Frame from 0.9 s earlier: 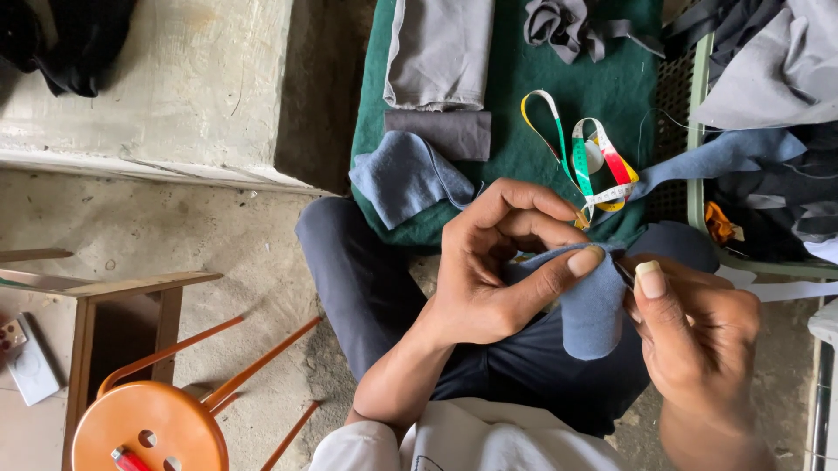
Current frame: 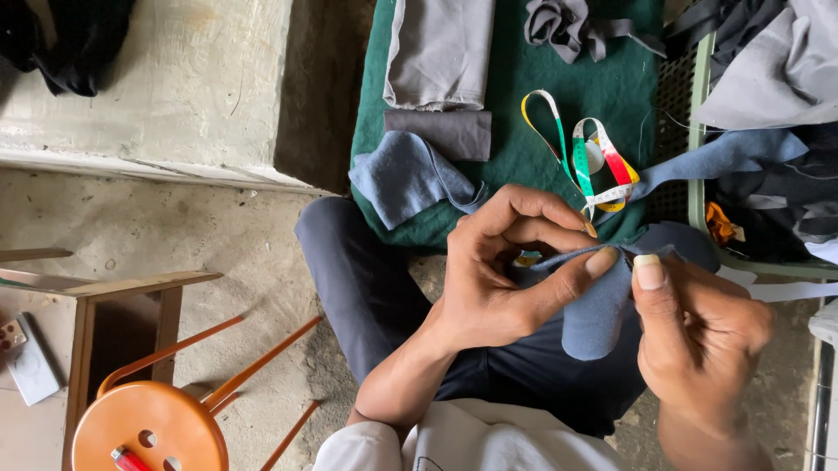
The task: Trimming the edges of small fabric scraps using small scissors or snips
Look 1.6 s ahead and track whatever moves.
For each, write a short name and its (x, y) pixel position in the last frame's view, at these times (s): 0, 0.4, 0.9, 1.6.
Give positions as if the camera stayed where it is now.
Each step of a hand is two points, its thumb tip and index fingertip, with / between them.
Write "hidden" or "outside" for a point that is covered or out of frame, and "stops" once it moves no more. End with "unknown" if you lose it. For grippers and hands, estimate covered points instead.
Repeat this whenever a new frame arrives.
blue fabric scrap: (592, 301) (590, 303) (571, 278) (516, 277)
small metal thread snips: (630, 272) (627, 267) (650, 275) (583, 257)
left hand: (604, 261)/(578, 227) (602, 263)/(576, 229) (572, 246)/(549, 218) (547, 247)/(564, 209)
right hand: (643, 262)/(651, 333) (644, 258)/(656, 335) (671, 267)/(633, 280) (539, 271)/(546, 230)

